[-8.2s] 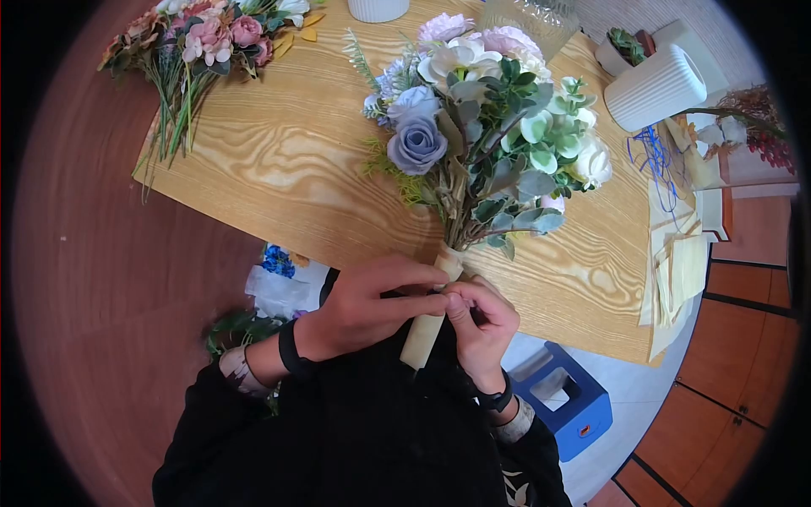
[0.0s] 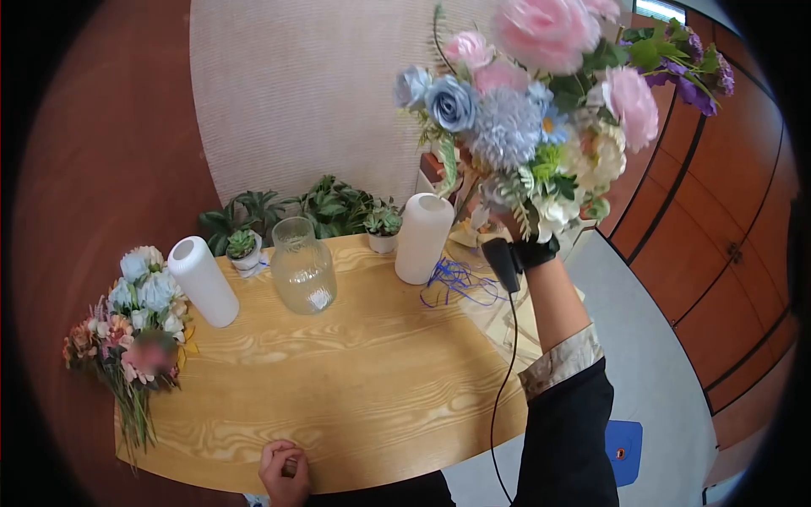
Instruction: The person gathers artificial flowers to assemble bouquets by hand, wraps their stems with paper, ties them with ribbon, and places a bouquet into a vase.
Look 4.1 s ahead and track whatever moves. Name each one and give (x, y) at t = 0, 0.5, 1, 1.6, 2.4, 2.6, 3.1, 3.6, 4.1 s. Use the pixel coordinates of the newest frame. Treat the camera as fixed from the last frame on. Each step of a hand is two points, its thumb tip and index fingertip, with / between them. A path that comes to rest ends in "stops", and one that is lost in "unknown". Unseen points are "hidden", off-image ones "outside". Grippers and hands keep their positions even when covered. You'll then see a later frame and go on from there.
pink, blue and cream bouquet: hidden hidden (459, 114) (452, 130) (438, 159) (437, 166) (427, 166) stops
left hand: (302, 458)/(300, 456) (296, 453)/(296, 451) (297, 453)/(296, 451) (309, 442)/(309, 441) (423, 191)/(404, 123) (433, 212)/(410, 123) (385, 277)/(361, 192) (291, 452)/(291, 451) (270, 454)/(274, 458)

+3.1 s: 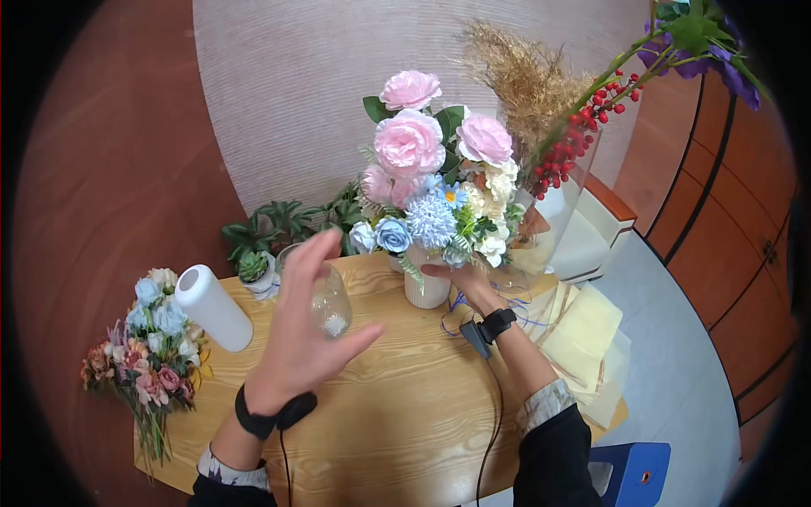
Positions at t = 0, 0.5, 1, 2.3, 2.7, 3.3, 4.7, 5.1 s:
white flower stem: hidden hidden hidden hidden hidden hidden (150, 376) (202, 377)
left hand: (377, 333)/(338, 239) (296, 480)/(296, 478) (275, 481)/(280, 484) unknown
right hand: (422, 272)/(438, 249) (425, 354)/(434, 337) (379, 391)/(386, 390) unknown

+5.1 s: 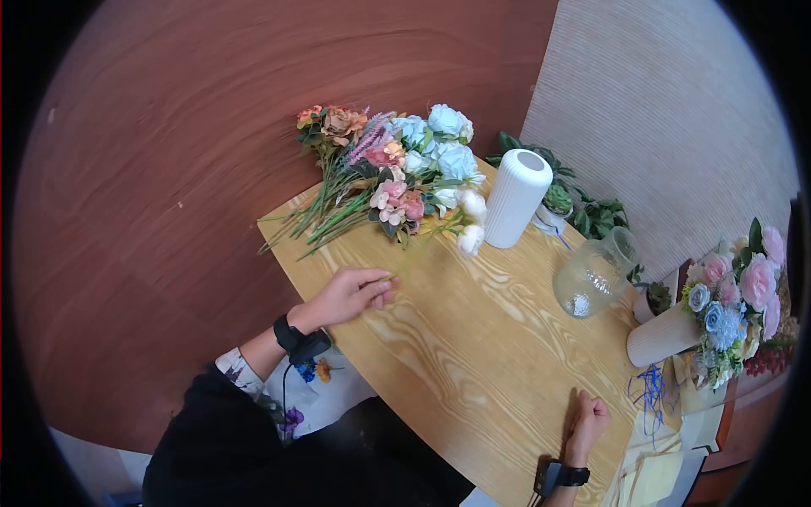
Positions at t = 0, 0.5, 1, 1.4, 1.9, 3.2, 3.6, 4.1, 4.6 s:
white flower stem: (441, 232) (482, 271) (416, 244) stops
orange flower bunch: (329, 141) (329, 141) (329, 141) (338, 138) (369, 151) (348, 123) (346, 131) (354, 109) (358, 362)
lavender sprig bunch: (364, 143) (364, 143) (364, 143) (373, 140) hidden (336, 62) (325, 70) (313, 78) (457, 229)
pink rose bunch: (394, 207) (394, 207) (394, 207) (391, 203) (395, 204) hidden (377, 164) (431, 245) (507, 365)
peach bud bunch: (393, 155) (393, 155) (393, 155) (395, 153) hidden hidden hidden hidden (565, 272)
left hand: (388, 285)/(397, 284) (405, 300)/(417, 303) (336, 228)/(312, 193) (349, 222)/(331, 197) (350, 210)/(332, 190) (336, 173)/(335, 160) (340, 181)/(339, 180) (333, 159)/(329, 144) (375, 298)/(379, 280)
right hand: (587, 392)/(586, 414) (585, 392)/(585, 414) (584, 392)/(585, 414) (586, 392)/(586, 415) (585, 393)/(585, 415) (585, 392)/(584, 415) (584, 393)/(584, 414) (583, 393)/(583, 414) (437, 440)/(467, 404)

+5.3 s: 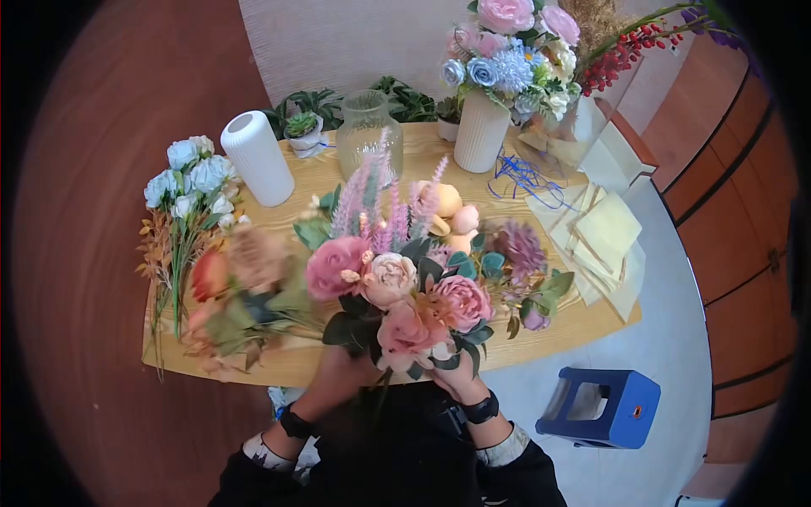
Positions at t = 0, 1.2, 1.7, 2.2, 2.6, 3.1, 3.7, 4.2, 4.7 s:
orange flower bunch: (247, 302) (281, 226) stops
lavender sprig bunch: (378, 222) (324, 212) stops
pink rose bunch: (395, 304) (391, 271) (396, 270) (390, 300) (392, 303) (362, 288) (326, 300) (421, 357) (442, 320)
purple flower bunch: (520, 273) (503, 257) (487, 261) (482, 273) (495, 270) (488, 307) (474, 271) (441, 259) (434, 249)
peach bud bunch: (450, 222) (366, 204) stops
left hand: (381, 355)/(381, 325) (412, 341)/(417, 345) (406, 336)/(396, 318) (408, 348)/(397, 337) (392, 359)/(392, 346) (402, 338)/(401, 337) (391, 351)/(393, 359) (401, 378)/(409, 365) (424, 376)/(419, 361)
right hand: (417, 346)/(415, 324) (426, 311)/(410, 308) (417, 335)/(404, 331) (397, 374)/(397, 348) (429, 369)/(427, 357) (422, 358)/(405, 362) (454, 333)/(431, 338) (449, 366)/(434, 353) (417, 392)/(419, 364)

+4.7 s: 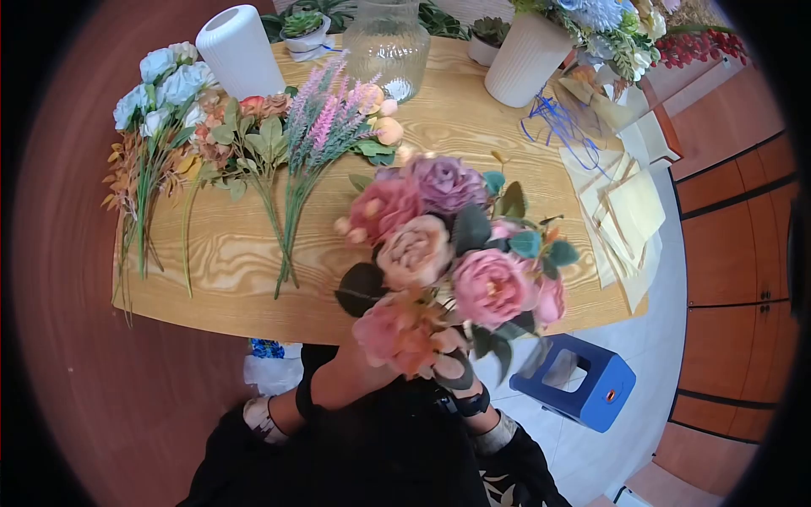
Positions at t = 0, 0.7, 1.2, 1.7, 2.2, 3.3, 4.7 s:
pink rose bunch: (450, 279) (479, 277) (535, 274) (519, 219) (534, 205) (533, 259) (533, 289)
purple flower bunch: (454, 190) (490, 203) (336, 154) (322, 149) (358, 174) (437, 228) (420, 202)
left hand: (421, 347)/(418, 332) (393, 328)/(395, 323) (360, 284)/(367, 290) (355, 290)/(364, 285) (396, 314)/(402, 322) (423, 331)/(418, 321) (410, 311)/(396, 299)
right hand: (409, 360)/(413, 324) (427, 322)/(428, 296) (469, 303)/(431, 329) (508, 274)/(499, 274) (489, 280)/(478, 257) (430, 320)/(433, 325) (439, 311)/(442, 309)

